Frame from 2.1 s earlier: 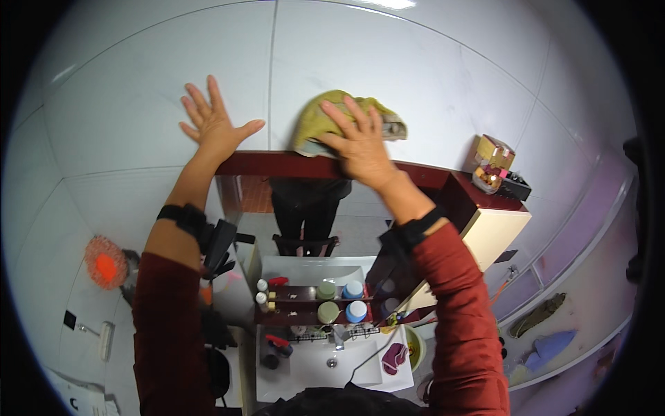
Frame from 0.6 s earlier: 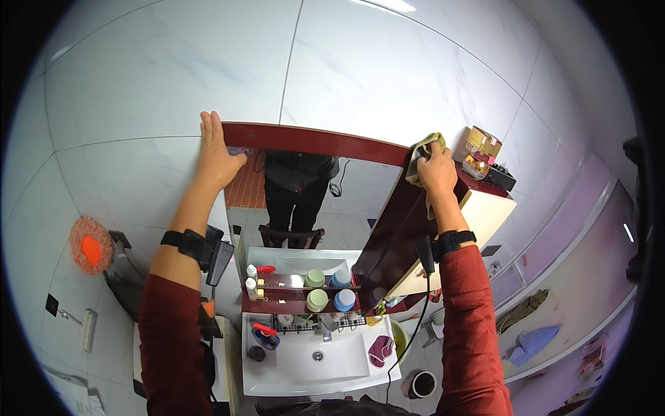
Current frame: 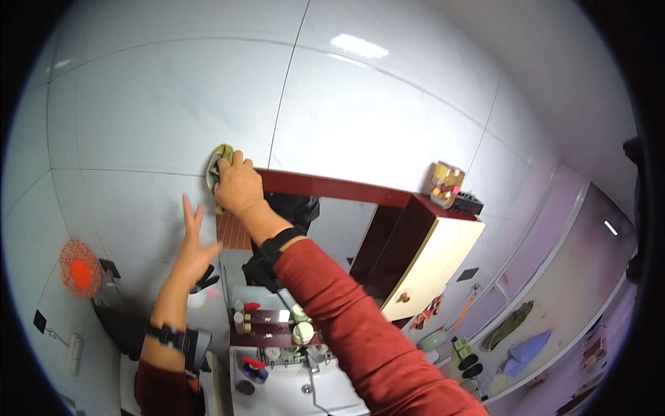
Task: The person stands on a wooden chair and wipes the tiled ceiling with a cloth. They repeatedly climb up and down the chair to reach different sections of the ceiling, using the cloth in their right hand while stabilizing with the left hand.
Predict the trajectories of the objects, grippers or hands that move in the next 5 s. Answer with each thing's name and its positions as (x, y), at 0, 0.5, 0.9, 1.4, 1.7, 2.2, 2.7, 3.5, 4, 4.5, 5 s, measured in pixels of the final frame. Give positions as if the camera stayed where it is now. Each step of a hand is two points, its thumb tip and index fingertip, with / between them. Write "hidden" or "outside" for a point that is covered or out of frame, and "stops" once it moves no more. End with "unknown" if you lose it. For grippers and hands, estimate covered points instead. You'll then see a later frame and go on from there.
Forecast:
yellow and grey-green cloth: (219, 168) (217, 262) (326, 330) (370, 322) (401, 281) (368, 328) (385, 348) (348, 399) (314, 399) (318, 396) (322, 396)
left hand: (216, 246)/(184, 197) (232, 328)/(179, 282) (294, 336)/(288, 311) (321, 307)/(321, 308) (360, 282)/(341, 238) (330, 311)/(333, 309) (317, 388)/(332, 372) (354, 376)/(361, 373) (321, 386)/(327, 387) (307, 378)/(314, 381) (298, 377)/(298, 378)
right hand: (223, 182)/(227, 167) (210, 263)/(212, 232) (330, 331)/(307, 314) (403, 298)/(381, 293) (440, 249)/(412, 241) (397, 293)/(379, 293) (422, 286)/(400, 275) (385, 357)/(366, 349) (334, 398)/(330, 380) (341, 389)/(340, 370) (359, 385)/(355, 379)

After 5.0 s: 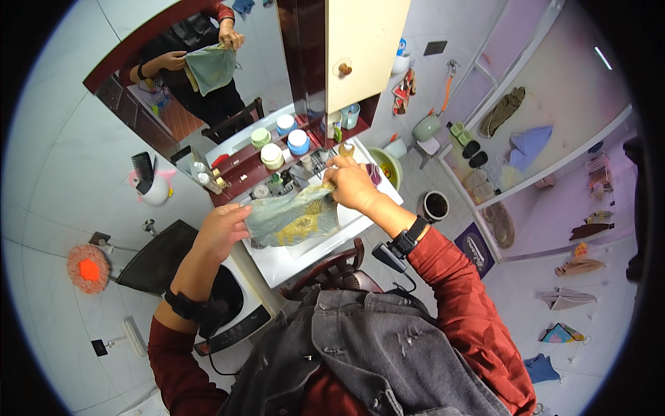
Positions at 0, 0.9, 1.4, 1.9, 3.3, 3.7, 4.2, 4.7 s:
yellow and grey-green cloth: (293, 216) (374, 137) (367, 126) (550, 41) hidden hidden hidden hidden
left hand: (249, 206)/(256, 206) (217, 175)/(229, 195) (64, 162)/(151, 119) (116, 38)/(95, 12) unknown
right hand: (334, 189)/(327, 183) (346, 134)/(343, 94) (337, 129)/(335, 92) (525, 13)/outside unknown

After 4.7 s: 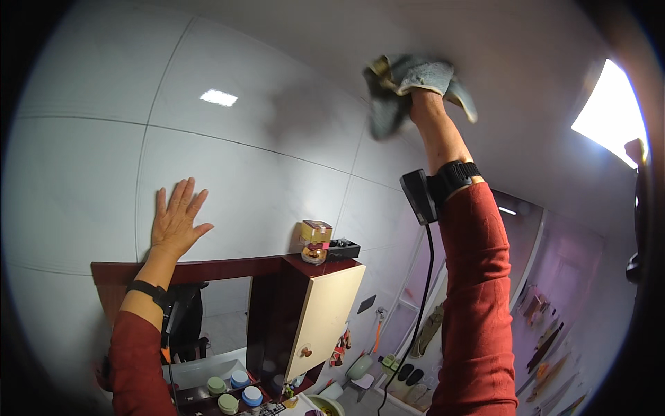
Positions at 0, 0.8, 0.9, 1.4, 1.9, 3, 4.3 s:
yellow and grey-green cloth: (414, 87) (466, 92) (435, 72) (419, 85) (297, 72) (353, 75) (311, 106)
right hand: (431, 62)/(422, 63) (446, 70)/(438, 67) (421, 58)/(412, 55) (418, 61)/(404, 59) (316, 47)/(305, 53) (357, 48)/(353, 47) (315, 92)/(322, 84)

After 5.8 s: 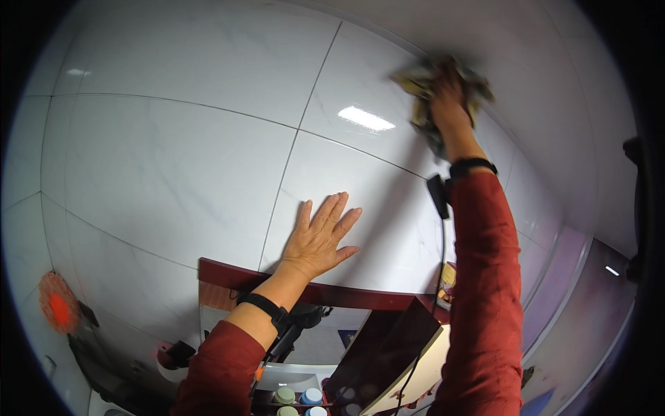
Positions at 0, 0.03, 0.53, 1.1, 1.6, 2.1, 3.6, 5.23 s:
yellow and grey-green cloth: (442, 99) (454, 106) (421, 87) (409, 84) (454, 131) (446, 100) (386, 109) (252, 82)
right hand: (435, 89)/(432, 66) (445, 98)/(445, 76) (403, 80)/(402, 64) (392, 64)/(396, 37) (453, 110)/(468, 101) (449, 82)/(467, 64) (376, 92)/(380, 70) (244, 74)/(243, 56)

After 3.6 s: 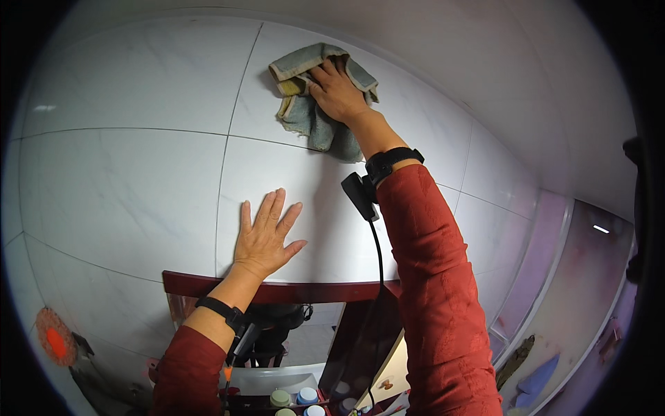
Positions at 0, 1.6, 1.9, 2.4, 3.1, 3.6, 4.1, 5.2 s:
yellow and grey-green cloth: (322, 99) (189, 97) (295, 73) (413, 146) (315, 202) (195, 237) (307, 297) outside
left hand: (302, 243)/(296, 203) (307, 241)/(297, 206) (309, 240)/(300, 204) (305, 240)/(296, 198) (255, 393)/(227, 361) outside unknown
right hand: (309, 84)/(312, 62) (179, 91)/(178, 73) (264, 63)/(281, 46) (390, 127)/(413, 122) (298, 198)/(311, 171) (185, 243)/(175, 225) (310, 262)/(322, 267) unknown

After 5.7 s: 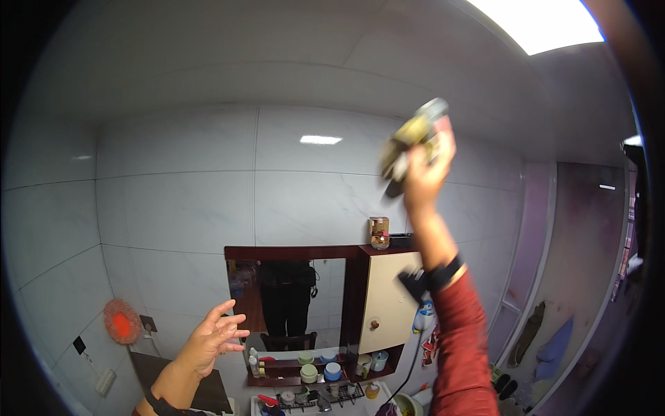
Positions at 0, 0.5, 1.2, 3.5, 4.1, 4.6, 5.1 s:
yellow and grey-green cloth: (412, 144) (367, 26) (374, 31) outside outside outside outside
left hand: (234, 322)/(232, 303) (217, 330)/(214, 306) (259, 337)/(252, 304) (210, 344)/(199, 307) (195, 344)/(183, 302) (186, 348)/(176, 302) (179, 354)/(165, 306)
right hand: (415, 145)/(437, 121) (404, 7)/(412, 20) (382, 45)/(395, 28) outside outside outside outside

